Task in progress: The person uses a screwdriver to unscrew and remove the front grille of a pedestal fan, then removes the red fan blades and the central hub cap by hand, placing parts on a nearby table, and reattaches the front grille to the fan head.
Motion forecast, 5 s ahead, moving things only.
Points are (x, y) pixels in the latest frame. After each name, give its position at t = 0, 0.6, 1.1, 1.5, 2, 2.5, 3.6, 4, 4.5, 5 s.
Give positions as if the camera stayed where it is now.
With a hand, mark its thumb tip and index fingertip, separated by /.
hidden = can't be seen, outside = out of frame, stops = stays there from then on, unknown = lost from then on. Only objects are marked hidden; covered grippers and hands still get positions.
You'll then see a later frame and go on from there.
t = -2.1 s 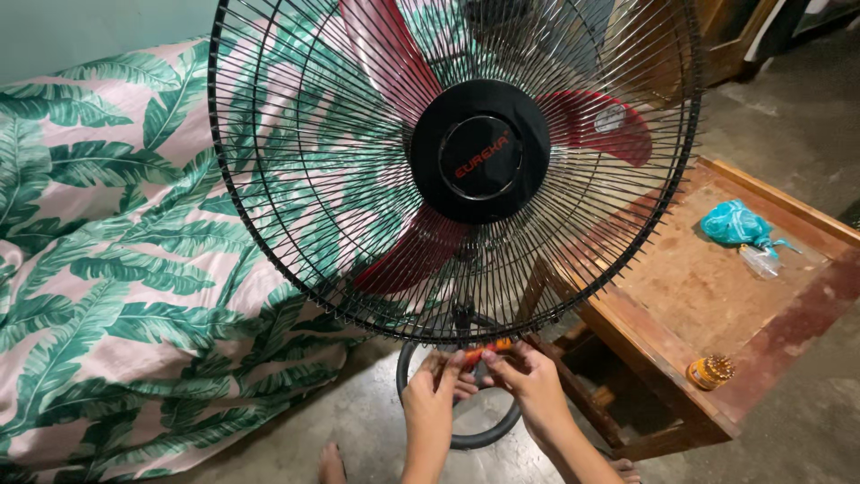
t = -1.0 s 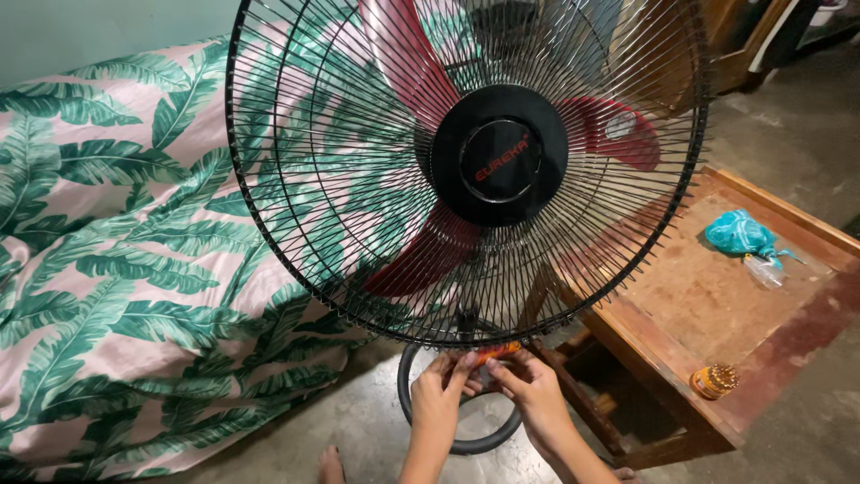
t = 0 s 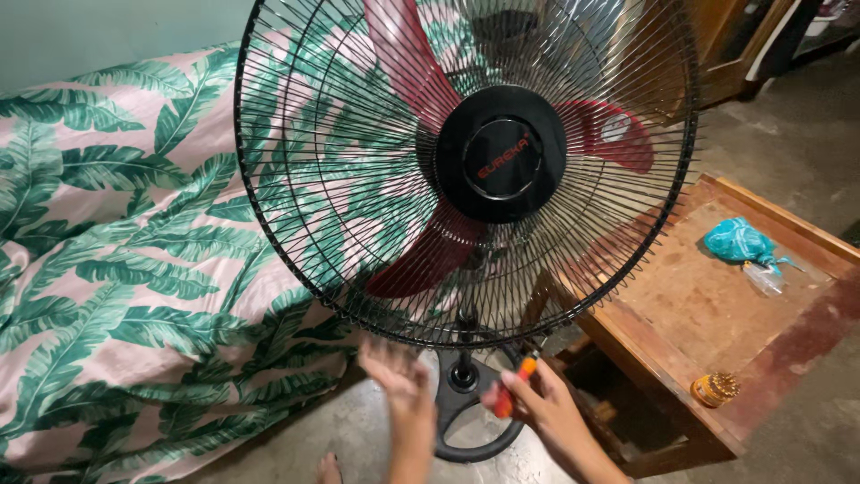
black wire front fan grille: (500, 156) (505, 158) (517, 149) (573, 157) (647, 139) (685, 11) outside outside outside (840, 297)
red and orange screwdriver: (516, 382) (694, 252) (750, 249) (807, 290) (854, 316) outside hidden outside outside outside
left hand: (423, 360)/(369, 337) (388, 349)/(357, 345) (371, 342)/(334, 347) (387, 373)/(362, 381) (391, 348)/(346, 360) (275, 294)/(273, 310) outside/(675, 193) outside/(775, 252) (713, 275)/(661, 276) (674, 293)/(626, 301)
right hand: (513, 381)/(509, 381) (672, 244)/(654, 257) (715, 250)/(712, 250) (787, 273)/(765, 292) outside/(837, 301) outside unknown

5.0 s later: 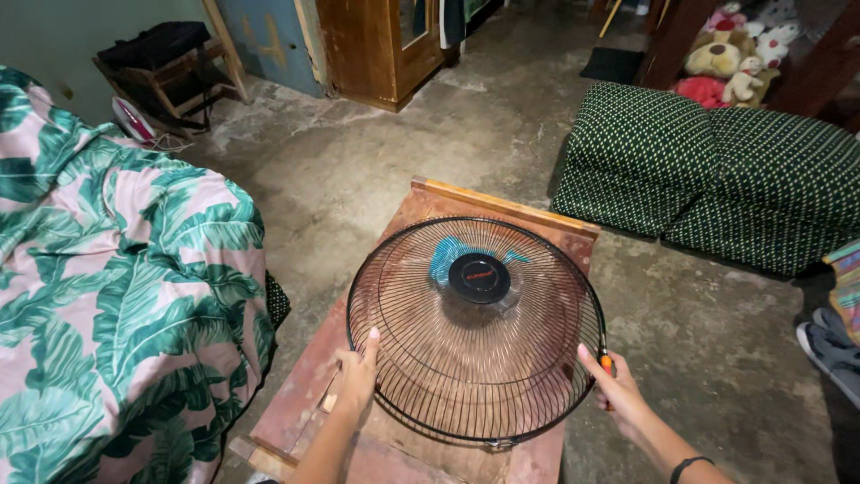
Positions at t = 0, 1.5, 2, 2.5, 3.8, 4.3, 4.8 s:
black wire front fan grille: (478, 281) (503, 286) stops
red and orange screwdriver: (606, 364) (460, 481) hidden hidden outside outside hidden
left hand: (374, 332)/(350, 350) outside unknown
right hand: (584, 353)/(596, 354) outside/(454, 466) unknown

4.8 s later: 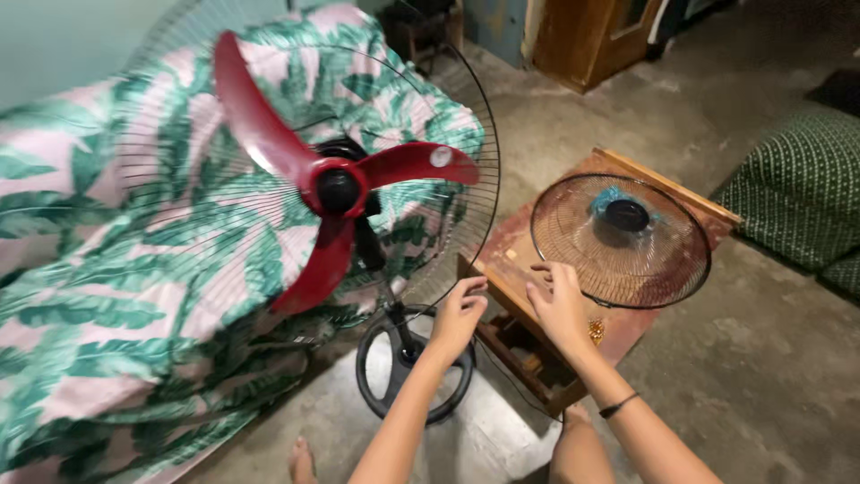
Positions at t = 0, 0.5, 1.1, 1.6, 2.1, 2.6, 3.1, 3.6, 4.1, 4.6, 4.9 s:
red three-blade fan propeller: (335, 187) (335, 187) (335, 187) (348, 176) (327, 180) (337, 180) (350, 187) (334, 188) stops
left hand: (482, 297)/(481, 277) (352, 293)/(348, 268) (204, 265)/(184, 224) (192, 206)/(110, 173) (207, 199)/(153, 171) (333, 220)/(310, 164) (358, 234)/(329, 187) (373, 286)/(368, 277) (178, 224)/(147, 201) (220, 221)/(178, 190) (221, 227)/(182, 186)
right hand: (530, 287)/(539, 268) (506, 311)/(507, 281) (513, 222)/(512, 184) (436, 184)/(430, 142) (352, 216)/(336, 174) (370, 201)/(350, 179) (352, 208)/(368, 172) (378, 223)/(332, 160) (464, 265)/(457, 267) (402, 200)/(373, 172) (425, 178)/(403, 122)

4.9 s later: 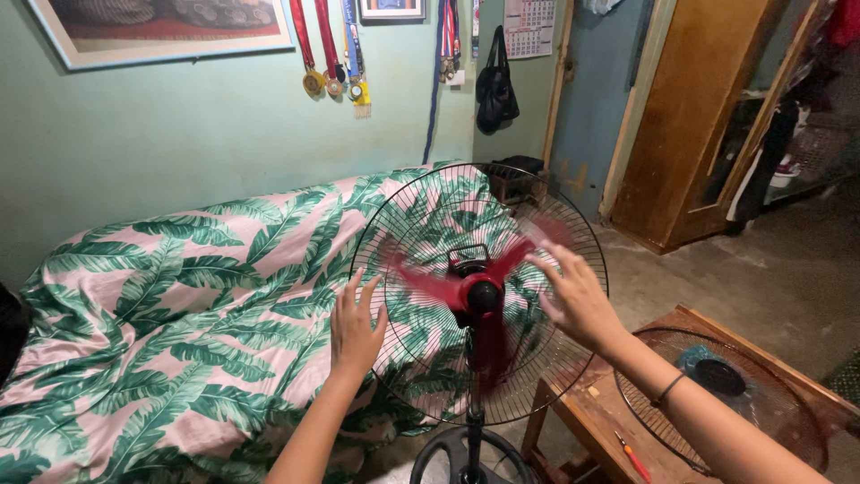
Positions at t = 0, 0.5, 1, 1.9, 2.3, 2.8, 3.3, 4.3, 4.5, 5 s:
left hand: (383, 309)/(371, 275) (371, 307)/(343, 278) (436, 330)/(413, 291) (452, 267)/(455, 276) (455, 282)/(466, 281) (465, 278)/(474, 276) (461, 286)/(472, 286) (464, 291)/(482, 285) (463, 295)/(479, 288) (470, 289)/(487, 287)
right hand: (543, 299)/(536, 257) (609, 281)/(655, 252) (526, 317)/(558, 262) (465, 304)/(496, 298) (475, 311)/(493, 292) (473, 322)/(494, 310) (476, 304)/(496, 302) (483, 308)/(506, 298) (482, 311)/(508, 311) (495, 330)/(494, 305)

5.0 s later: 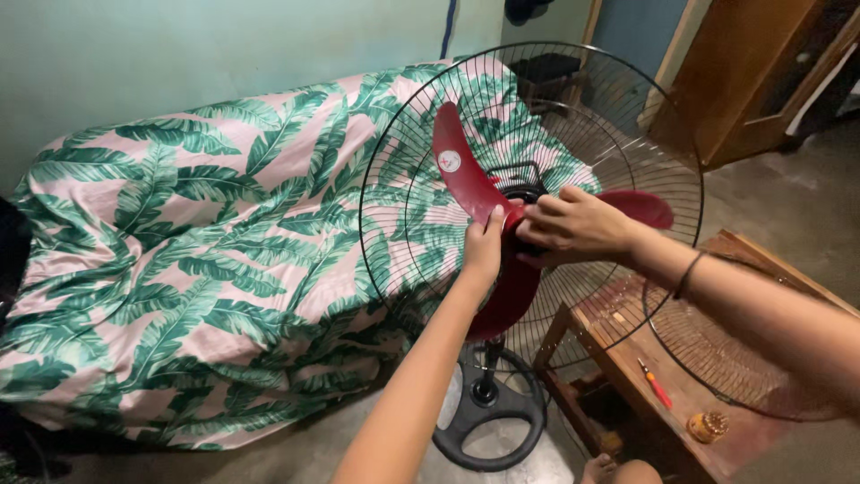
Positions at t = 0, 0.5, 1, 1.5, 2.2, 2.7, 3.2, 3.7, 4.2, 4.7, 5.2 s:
left hand: (498, 206)/(518, 204) (498, 200)/(514, 204) (481, 217)/(500, 212) (481, 212)/(502, 210) (499, 202)/(519, 206) (499, 203)/(520, 207) (501, 201)/(521, 204) stops
right hand: (526, 255)/(528, 226) (521, 252)/(521, 221) (516, 230)/(539, 242) (531, 260)/(516, 239) (534, 243)/(549, 234) (542, 270)/(556, 255) (529, 266)/(542, 234) (538, 255)/(531, 229) (546, 258)/(529, 233) stops

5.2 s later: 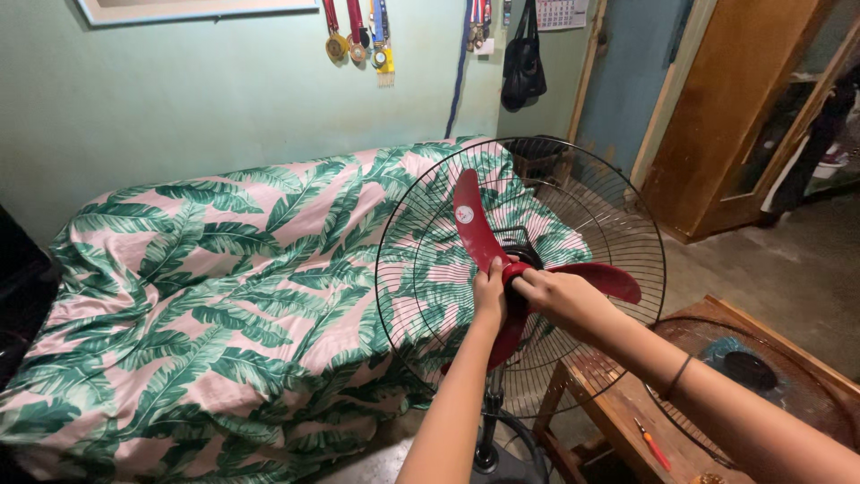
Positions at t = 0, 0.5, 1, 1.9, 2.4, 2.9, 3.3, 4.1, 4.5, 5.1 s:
black round hub cap: (519, 290) (520, 291) (525, 292) (550, 322) (549, 330) (547, 336) (582, 357) (645, 420) (613, 413) (618, 403)
left hand: (496, 257)/(515, 260) (496, 256)/(515, 260) (496, 255)/(514, 259) (522, 332)/(528, 310) (538, 355)/(534, 317) (535, 359)/(533, 313) (570, 378)/(569, 335) (632, 422)/(631, 414) (602, 409)/(599, 405) (619, 427)/(611, 404)
right hand: (537, 308)/(520, 286) (532, 308)/(517, 285) (525, 311)/(526, 278) (553, 342)/(564, 317) (548, 345)/(562, 324) (557, 364)/(553, 311) (610, 365)/(590, 337) (660, 432)/(656, 431) (619, 420)/(619, 420) (644, 432)/(638, 421)

